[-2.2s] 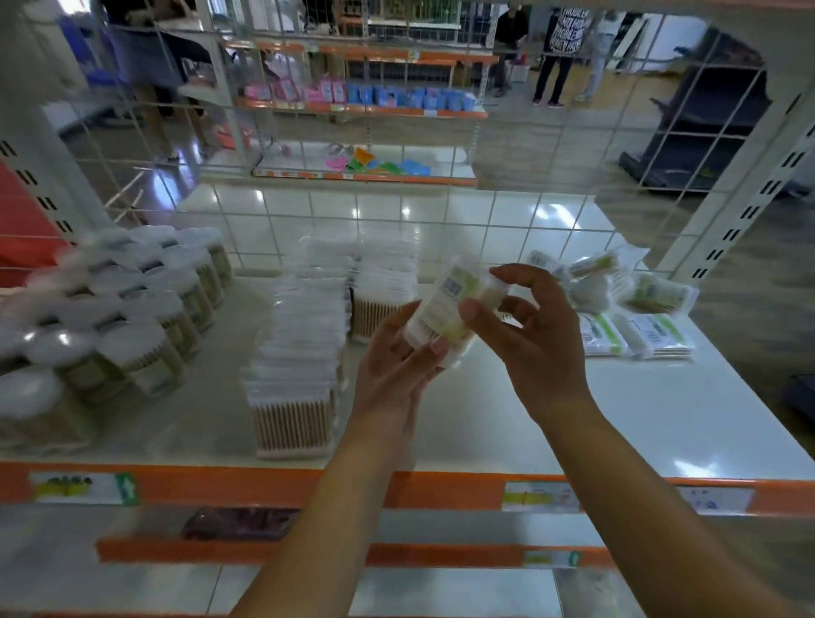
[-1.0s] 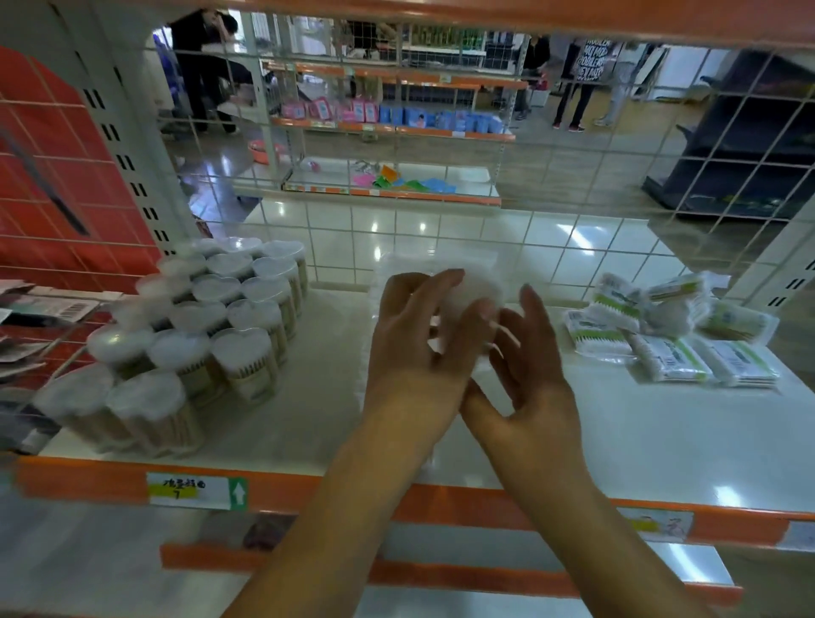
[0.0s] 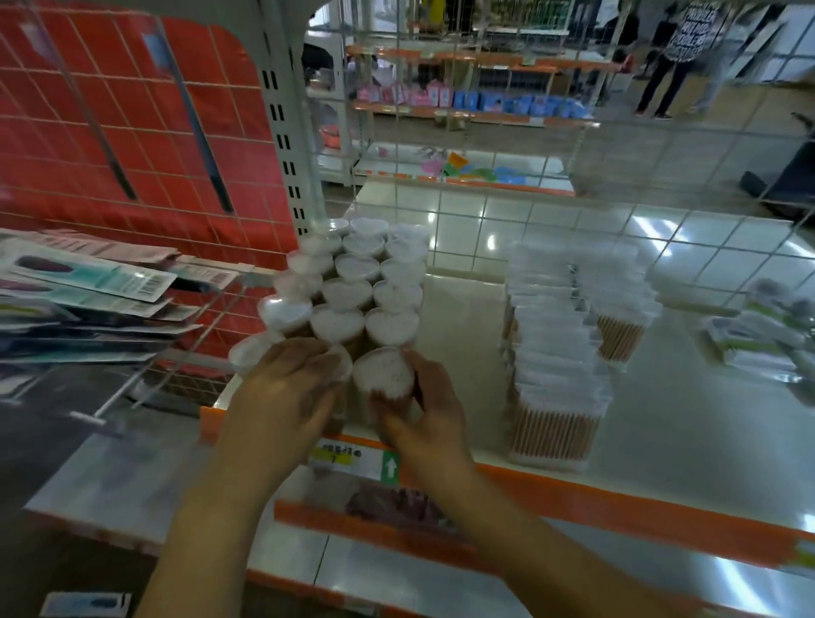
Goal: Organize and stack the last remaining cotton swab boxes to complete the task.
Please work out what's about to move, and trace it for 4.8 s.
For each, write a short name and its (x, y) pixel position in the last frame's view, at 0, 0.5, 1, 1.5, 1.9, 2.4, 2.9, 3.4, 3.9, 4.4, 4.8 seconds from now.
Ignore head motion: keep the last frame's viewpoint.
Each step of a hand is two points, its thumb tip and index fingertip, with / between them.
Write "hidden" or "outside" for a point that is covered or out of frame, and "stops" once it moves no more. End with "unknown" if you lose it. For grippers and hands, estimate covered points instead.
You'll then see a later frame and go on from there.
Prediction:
left hand: (336, 382)/(334, 365) (334, 384)/(333, 364) (391, 368)/(377, 338) (571, 388)/(556, 343) (744, 403)/(706, 358) outside outside outside outside outside outside
right hand: (368, 392)/(390, 350) (369, 397)/(387, 346) (403, 371)/(426, 300) (587, 370)/(567, 305) (744, 373)/(738, 318) outside outside outside outside outside outside

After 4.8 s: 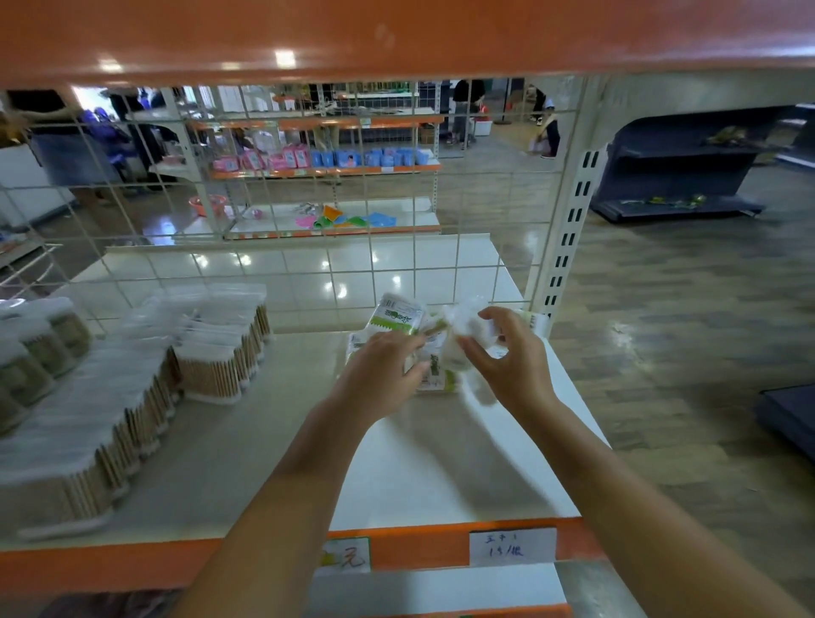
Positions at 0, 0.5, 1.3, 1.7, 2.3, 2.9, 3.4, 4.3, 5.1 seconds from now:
clear cotton swab tub: (469, 340) (405, 336) (121, 296) (33, 302) (91, 335) (87, 326) (88, 326) (95, 320) (95, 320)
left hand: (427, 358)/(425, 333) (369, 350)/(370, 321) (52, 328)/(64, 299) outside outside/(6, 288) (11, 319)/(39, 314) (24, 316)/(45, 313) (43, 316)/(52, 291) (149, 329)/(155, 293)
right hand: (460, 337)/(478, 317) (406, 331)/(407, 306) (104, 289)/(127, 245) (0, 300)/(27, 260) (67, 325)/(87, 301) (62, 314)/(74, 296) (67, 312)/(76, 297) (65, 321)/(73, 293) (174, 315)/(194, 285)

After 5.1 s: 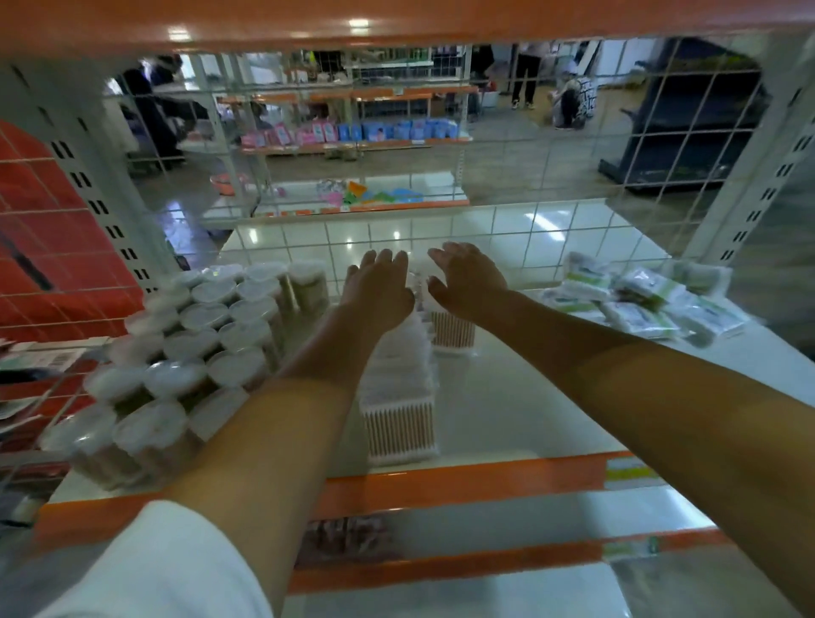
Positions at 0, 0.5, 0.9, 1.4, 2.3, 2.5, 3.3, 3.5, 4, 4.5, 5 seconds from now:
green-label cotton swab packet: (651, 285) (651, 285) (617, 282) (622, 283) (653, 267) (652, 261) (640, 299) (648, 280) (633, 279) (581, 297) (479, 318)
left hand: (407, 285)/(401, 252) (523, 283)/(516, 252) (597, 291)/(584, 267) (628, 290)/(619, 272) (672, 292)/(625, 253) (668, 291)/(626, 262) (668, 278)/(637, 239) (655, 287)/(637, 251) (637, 295)/(630, 286) (581, 312)/(590, 297) (433, 308)/(433, 293)
right hand: (429, 271)/(432, 245) (545, 277)/(542, 257) (636, 276)/(626, 269) (650, 291)/(640, 256) (687, 276)/(690, 236) (686, 273)/(703, 233) (666, 297)/(658, 270) (675, 286)/(680, 263) (654, 276)/(660, 267) (588, 292)/(580, 271) (492, 309)/(486, 286)

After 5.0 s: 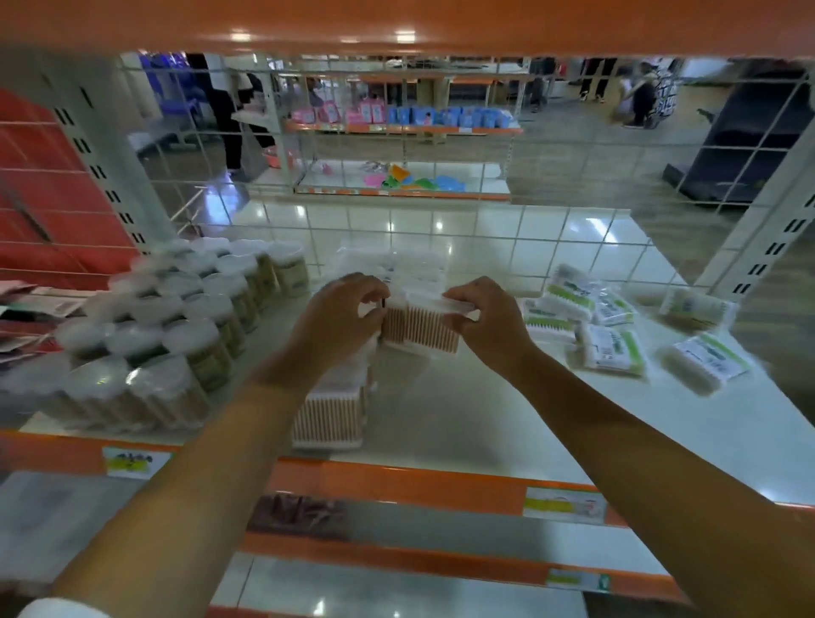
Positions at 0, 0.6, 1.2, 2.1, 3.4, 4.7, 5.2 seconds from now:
green-label cotton swab packet: (433, 321) (408, 332) stops
green-label cotton swab packet: (711, 358) (711, 358) (711, 358) (711, 358) (710, 359) (712, 324) (697, 314)
left hand: (380, 305)/(385, 290) (359, 311)/(363, 301) (386, 303)/(388, 272) (539, 321)/(538, 287) (703, 350)/(686, 332) (701, 336)/(692, 317) (687, 331)/(680, 309)
right hand: (444, 313)/(444, 289) (427, 327)/(423, 301) (422, 317)/(422, 284) (564, 322)/(560, 289) (713, 357)/(734, 370) (708, 318)/(748, 290) (714, 305)/(704, 294)

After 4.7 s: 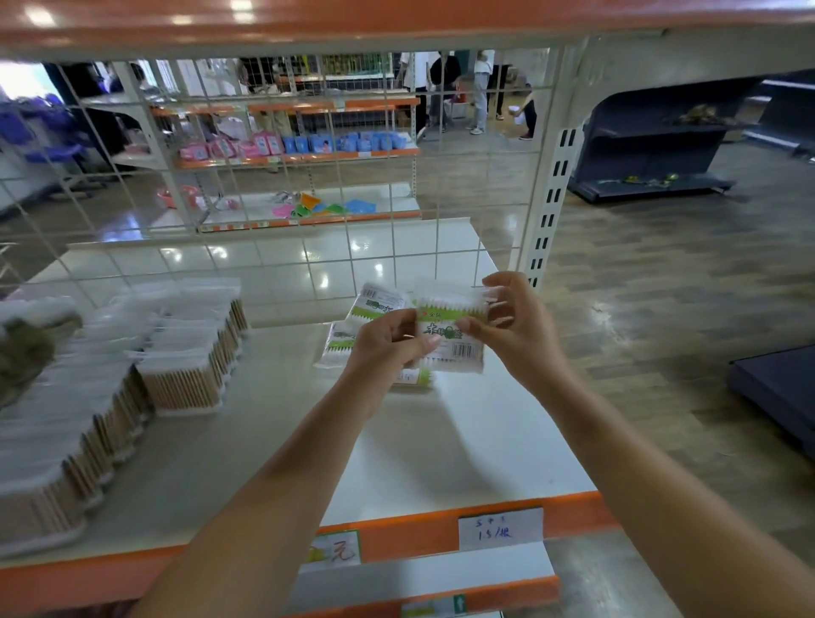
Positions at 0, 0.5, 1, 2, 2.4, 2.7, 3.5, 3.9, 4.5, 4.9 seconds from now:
green-label cotton swab packet: (451, 329) (439, 321) (445, 317) (304, 357) (212, 397) (177, 393) (170, 398) stops
left hand: (443, 342)/(441, 323) (439, 338)/(424, 318) (450, 358)/(450, 338) (243, 374)/(251, 355) (141, 387)/(150, 366) (97, 392)/(113, 386) (90, 394)/(117, 391) (93, 393)/(117, 386) (217, 374)/(227, 343) (278, 373)/(287, 344)
right hand: (455, 322)/(482, 290) (452, 309)/(456, 298) (428, 336)/(442, 317) (297, 363)/(306, 325) (205, 402)/(214, 361) (173, 394)/(188, 361) (181, 387)/(178, 367) (181, 385)/(179, 354) (243, 380)/(238, 348) (301, 378)/(299, 352)

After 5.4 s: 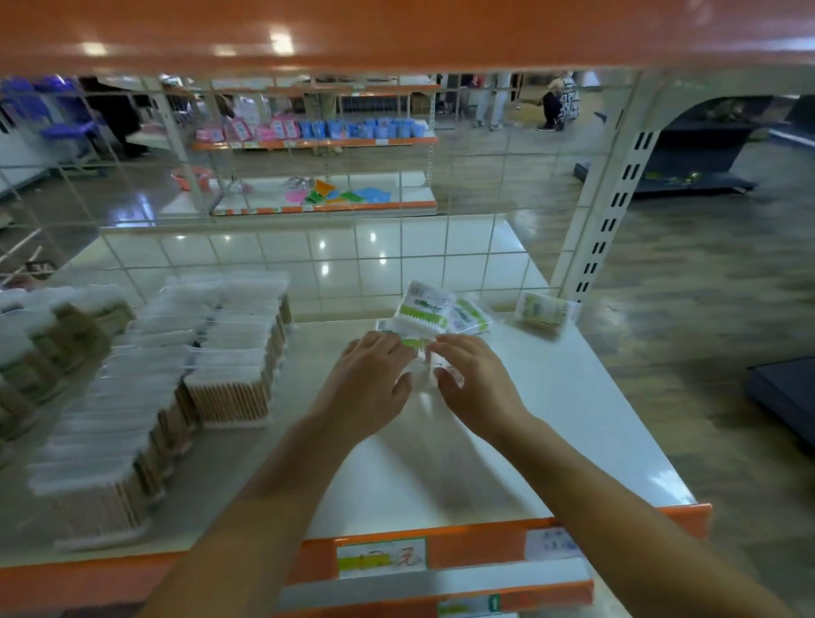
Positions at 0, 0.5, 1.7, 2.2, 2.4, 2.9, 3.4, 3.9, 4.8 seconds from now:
green-label cotton swab packet: (443, 363) (443, 363) (454, 391) (439, 375) (435, 375) (445, 375) (448, 369) (467, 381) (285, 411)
left hand: (406, 379)/(410, 363) (430, 369)/(432, 362) (454, 370)/(474, 326) (424, 369)/(430, 345) (416, 370)/(421, 343) (421, 377)/(430, 346) (431, 365)/(431, 332) (448, 387)/(455, 360) (206, 389)/(213, 366)
right hand: (440, 376)/(430, 350) (486, 362)/(476, 339) (510, 376)/(494, 349) (458, 382)/(460, 342) (456, 371)/(462, 330) (471, 360)/(475, 318) (471, 353)/(474, 351) (452, 366)/(453, 361) (288, 403)/(291, 379)

